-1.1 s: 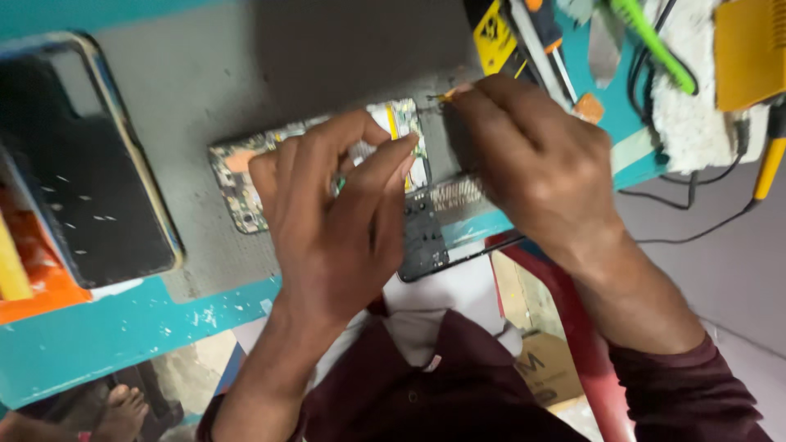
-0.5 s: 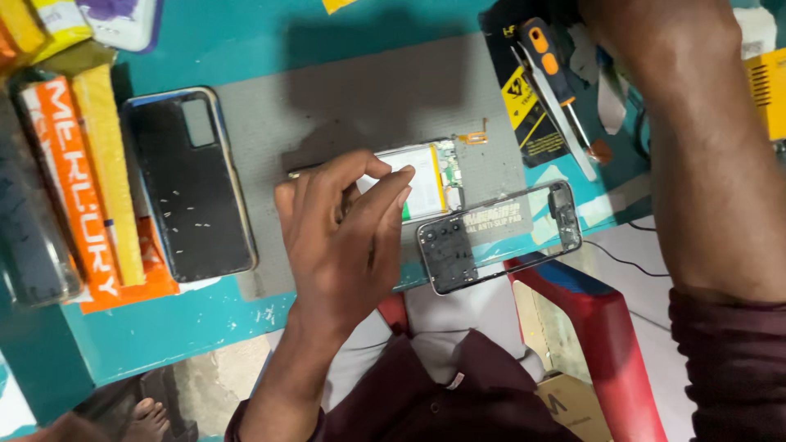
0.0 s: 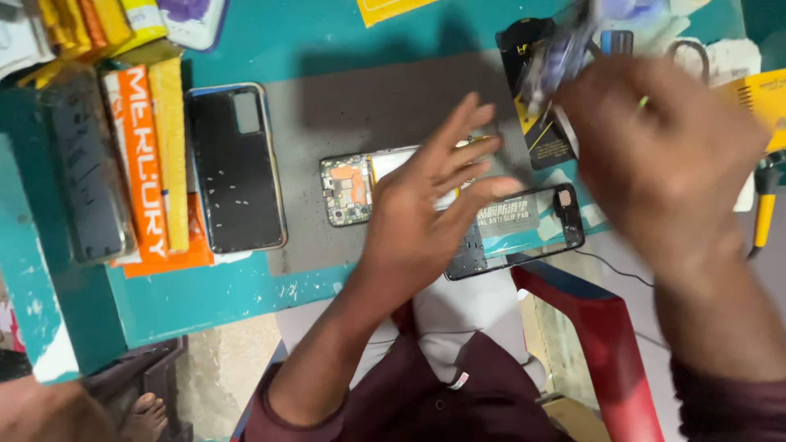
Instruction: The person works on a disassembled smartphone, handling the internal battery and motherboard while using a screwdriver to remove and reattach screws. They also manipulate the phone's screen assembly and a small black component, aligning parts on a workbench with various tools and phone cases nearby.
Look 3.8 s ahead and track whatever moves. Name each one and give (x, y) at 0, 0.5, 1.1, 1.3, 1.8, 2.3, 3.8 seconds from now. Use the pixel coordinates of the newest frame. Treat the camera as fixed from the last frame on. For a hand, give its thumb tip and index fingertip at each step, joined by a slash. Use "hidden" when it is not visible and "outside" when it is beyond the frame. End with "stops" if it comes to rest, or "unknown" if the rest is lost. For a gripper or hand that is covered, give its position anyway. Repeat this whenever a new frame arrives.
glue tube with blue cap: (559, 59) (512, 207) (508, 252) (514, 293) (514, 308) (531, 314) (558, 250)
left hand: (495, 187)/(473, 112) (491, 234)/(506, 203) (507, 288)/(509, 282) (449, 312)/(459, 280) (477, 316)/(466, 300) (476, 323)/(478, 310) (466, 300)/(455, 279)
right hand: (595, 106)/(586, 104) (517, 251)/(546, 192) (518, 266)/(517, 243) (525, 300)/(519, 276) (521, 315)/(522, 291) (539, 313)/(545, 293) (553, 249)/(568, 238)

